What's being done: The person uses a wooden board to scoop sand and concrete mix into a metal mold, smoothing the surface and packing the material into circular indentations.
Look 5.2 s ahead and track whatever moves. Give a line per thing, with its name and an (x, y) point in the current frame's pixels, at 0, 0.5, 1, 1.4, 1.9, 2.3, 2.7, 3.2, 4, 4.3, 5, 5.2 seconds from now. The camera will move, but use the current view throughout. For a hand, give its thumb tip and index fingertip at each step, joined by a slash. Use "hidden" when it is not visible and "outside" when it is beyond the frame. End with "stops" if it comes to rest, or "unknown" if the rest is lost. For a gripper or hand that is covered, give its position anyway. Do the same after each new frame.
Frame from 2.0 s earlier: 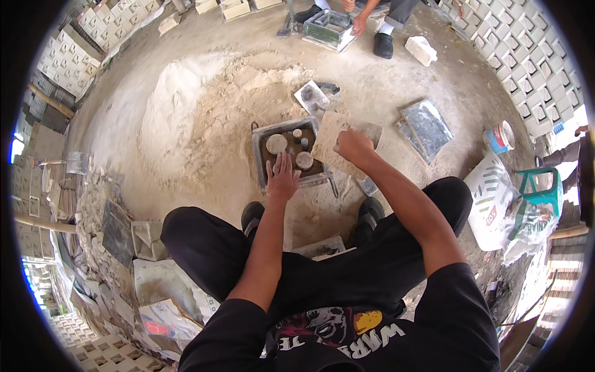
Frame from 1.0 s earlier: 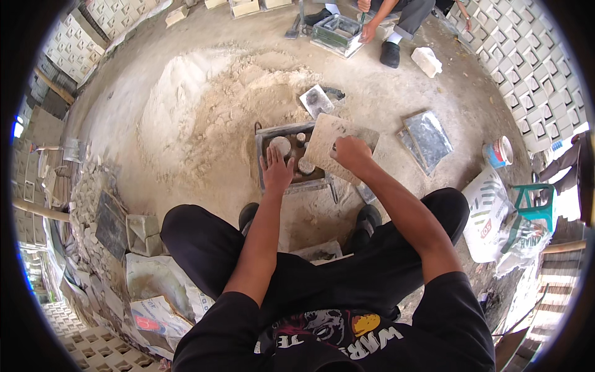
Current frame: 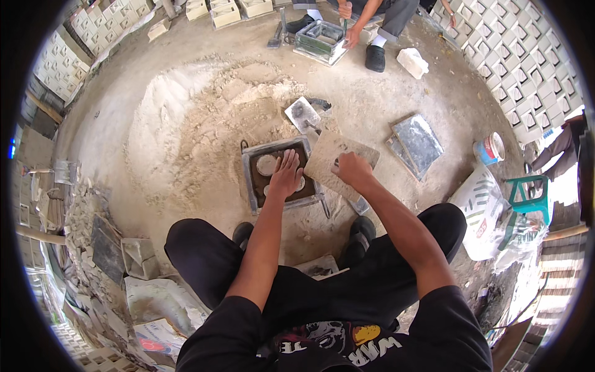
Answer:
left hand: (302, 171)/(295, 153) (294, 177)/(287, 160) (285, 161)/(289, 148) (290, 159)/(289, 152) (288, 165)/(286, 151) (288, 168)/(287, 155) (274, 185)/(264, 170) (306, 198)/(299, 178) (313, 203)/(305, 183) (295, 194)/(286, 175) (284, 193)/(269, 175) (303, 197)/(291, 178)

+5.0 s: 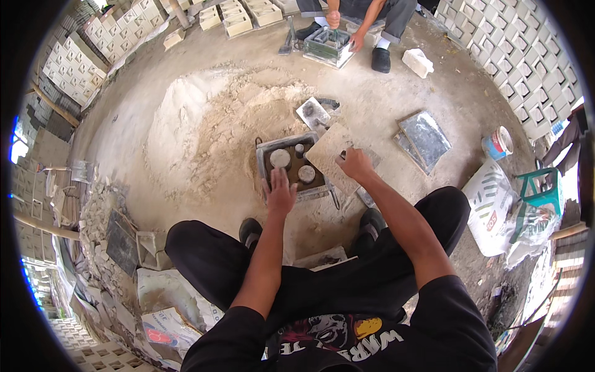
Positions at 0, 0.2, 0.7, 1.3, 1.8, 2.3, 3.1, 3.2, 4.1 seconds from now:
wooden float board with handle: (342, 159) (342, 158) (350, 158) (353, 160) (340, 155) (346, 156) (369, 142) (372, 142) (367, 141)
metal tamper with flat head: (363, 195) (363, 195) (363, 195) (363, 195) (363, 195) (363, 195) (363, 195) (363, 195) (342, 162)
left hand: (296, 186)/(282, 169) (314, 190)/(302, 172) (329, 205)/(326, 181) (292, 188)/(275, 171) (276, 190)/(247, 180) (269, 182)/(247, 174) (326, 147)/(323, 144) (330, 149)/(328, 145) (323, 155)/(320, 143)
right hand: (337, 159)/(348, 158) (338, 158)/(348, 157) (344, 158)/(354, 158) (348, 159)/(357, 158) (337, 157)/(347, 156) (341, 155)/(351, 156) (363, 142)/(369, 147) (364, 142)/(369, 145) (341, 174)/(342, 168)

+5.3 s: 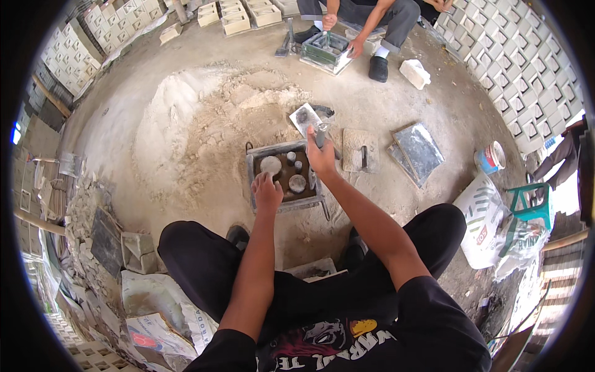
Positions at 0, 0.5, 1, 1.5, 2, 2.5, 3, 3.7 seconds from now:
metal tamper with flat head: (320, 140) (311, 155) (316, 156) (327, 148) (302, 114) (286, 95) (291, 96) (299, 130)
left hand: (278, 182)/(271, 172) (267, 190)/(248, 187) (265, 185)/(244, 183) (255, 180)/(248, 185) (253, 179)/(252, 184) (250, 176)/(252, 191) (255, 176)/(254, 189) (256, 173)/(254, 184)
right hand: (308, 129)/(309, 149) (310, 140)/(310, 156) (304, 145)/(305, 156) (320, 138)/(317, 156) (312, 127)/(310, 142) (300, 112)/(301, 129) (305, 116)/(305, 130) (310, 138)/(312, 155)

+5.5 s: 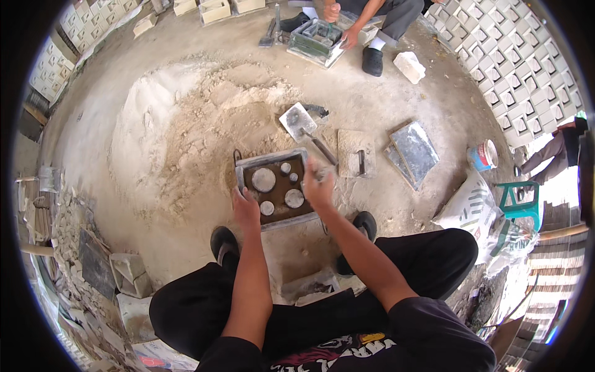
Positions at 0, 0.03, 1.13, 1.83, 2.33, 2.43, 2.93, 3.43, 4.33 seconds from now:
metal tamper with flat head: (319, 175) (316, 176) (300, 131) (293, 142) (308, 142) (310, 138) (311, 138) (311, 139) (319, 160)
right hand: (309, 158)/(310, 176) (306, 155)/(307, 173) (289, 123)/(292, 137) (284, 128)/(288, 143) (296, 130)/(298, 144) (297, 129)/(300, 143) (301, 124)/(301, 142) (299, 128)/(300, 142) (307, 141)/(308, 155)

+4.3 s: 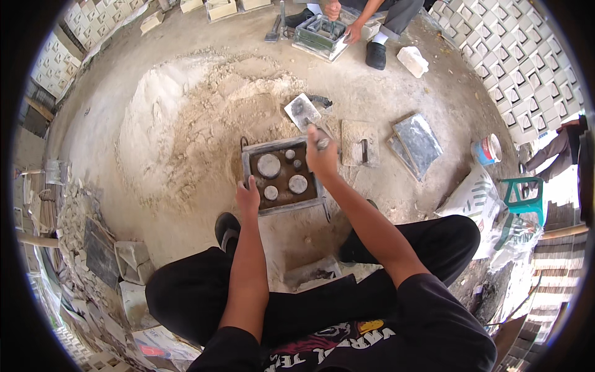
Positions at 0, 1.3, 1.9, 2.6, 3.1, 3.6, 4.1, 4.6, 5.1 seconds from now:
metal tamper with flat head: (321, 145) (320, 152) (322, 165) (328, 179) (331, 176) (326, 174) (328, 175) (328, 164) (322, 151)
left hand: (252, 177)/(246, 183) (277, 192)/(263, 181) (274, 193)/(265, 184) (275, 193)/(262, 182) (276, 191)/(259, 181) (278, 193)/(264, 183) (278, 194)/(266, 183) (279, 195)/(266, 184) (274, 189)/(255, 181)
right hand: (309, 126)/(311, 141) (309, 133)/(309, 148) (315, 149)/(315, 166) (319, 155)/(319, 177) (319, 153)/(321, 173) (314, 153)/(316, 173) (319, 155)/(320, 175) (321, 147)/(319, 167) (313, 134)/(312, 151)

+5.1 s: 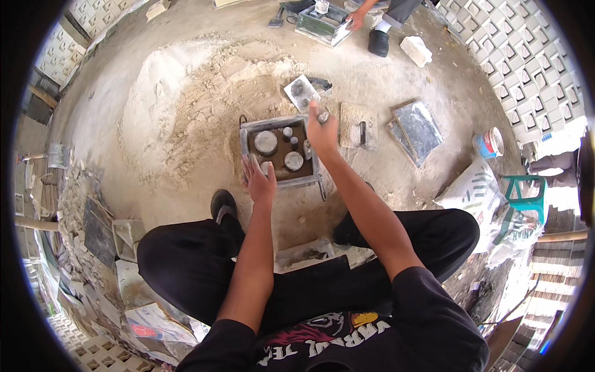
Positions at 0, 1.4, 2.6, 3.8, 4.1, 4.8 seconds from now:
metal tamper with flat head: (319, 126) (316, 105) (316, 117) (318, 114) (321, 124) (323, 136)
right hand: (311, 108)/(309, 125) (307, 82)/(305, 93) (310, 101)/(309, 114) (305, 93)/(303, 105) (312, 104)/(309, 120) (316, 118)/(310, 126)

